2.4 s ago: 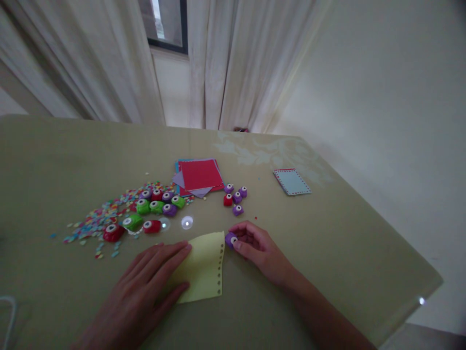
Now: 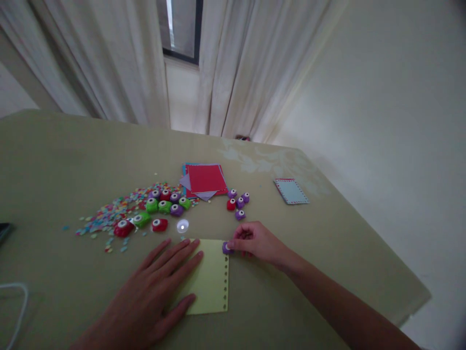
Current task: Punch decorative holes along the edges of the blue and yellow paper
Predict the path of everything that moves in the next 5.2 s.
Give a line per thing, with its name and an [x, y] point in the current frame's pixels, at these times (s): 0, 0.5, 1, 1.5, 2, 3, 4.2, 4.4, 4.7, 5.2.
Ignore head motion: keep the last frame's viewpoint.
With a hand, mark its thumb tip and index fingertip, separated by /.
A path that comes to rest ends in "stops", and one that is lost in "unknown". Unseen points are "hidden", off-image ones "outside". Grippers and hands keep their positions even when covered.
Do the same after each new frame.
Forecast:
yellow paper sheet: [205, 276] [205, 276] [205, 276] [205, 276] [202, 277] [200, 269] [200, 273] [201, 270] [199, 264] [199, 263]
purple craft punch: [227, 248] [228, 248] [228, 247] [234, 222] [228, 212] stops
small red craft punch: [159, 225] [159, 225] [159, 225] [159, 225] [159, 225] [217, 276] [235, 248] stops
left hand: [192, 291]/[206, 254] [193, 291]/[206, 254] [193, 289]/[205, 255] [192, 291]/[205, 253] [181, 273]/[192, 242] [185, 302]/[209, 286] [183, 280]/[191, 250] [186, 281]/[192, 251] [186, 272]/[191, 250] [186, 271]/[191, 251]
right hand: [223, 246]/[234, 245] [221, 249]/[238, 245] [226, 247]/[240, 244] [241, 224]/[243, 228] [235, 239]/[230, 224] [211, 288]/[215, 267] [229, 251]/[230, 247] [234, 254]/[229, 246] [234, 258]/[229, 251] [233, 257]/[229, 248]

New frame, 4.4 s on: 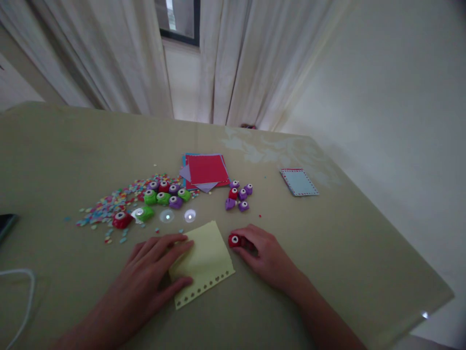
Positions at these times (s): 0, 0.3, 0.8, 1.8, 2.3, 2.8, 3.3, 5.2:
yellow paper sheet: [200, 262] [199, 257] [198, 256] [197, 252] stops
small red craft punch: [234, 241] [234, 242] [234, 241] [229, 252] [229, 255] [229, 255] [247, 213] [247, 213]
red craft punch: [122, 220] [122, 220] [122, 220] [122, 220] [122, 220] [122, 220] [122, 220] [217, 260]
left hand: [186, 273]/[192, 244] [186, 264]/[191, 242] [186, 263]/[191, 243] [185, 261]/[192, 236] [184, 258]/[193, 235] stops
right hand: [235, 247]/[230, 239] [235, 251]/[230, 244] [234, 251]/[230, 241] [233, 260]/[225, 250] [234, 261]/[225, 252] [232, 264]/[227, 251] [239, 245]/[262, 269] [214, 271]/[213, 259]

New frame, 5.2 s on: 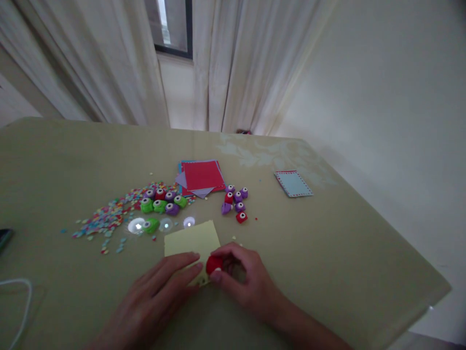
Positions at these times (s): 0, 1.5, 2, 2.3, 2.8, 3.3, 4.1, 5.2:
red craft punch: [215, 265] [234, 249] [235, 246] [233, 246] [230, 243] [232, 242] [227, 250] [226, 253]
right hand: [210, 275]/[209, 263] [231, 247]/[226, 243] [234, 235]/[233, 240] [230, 238]/[231, 238] [227, 238]/[233, 238] [227, 237]/[235, 240] [221, 247]/[228, 246] [231, 260]/[225, 252]

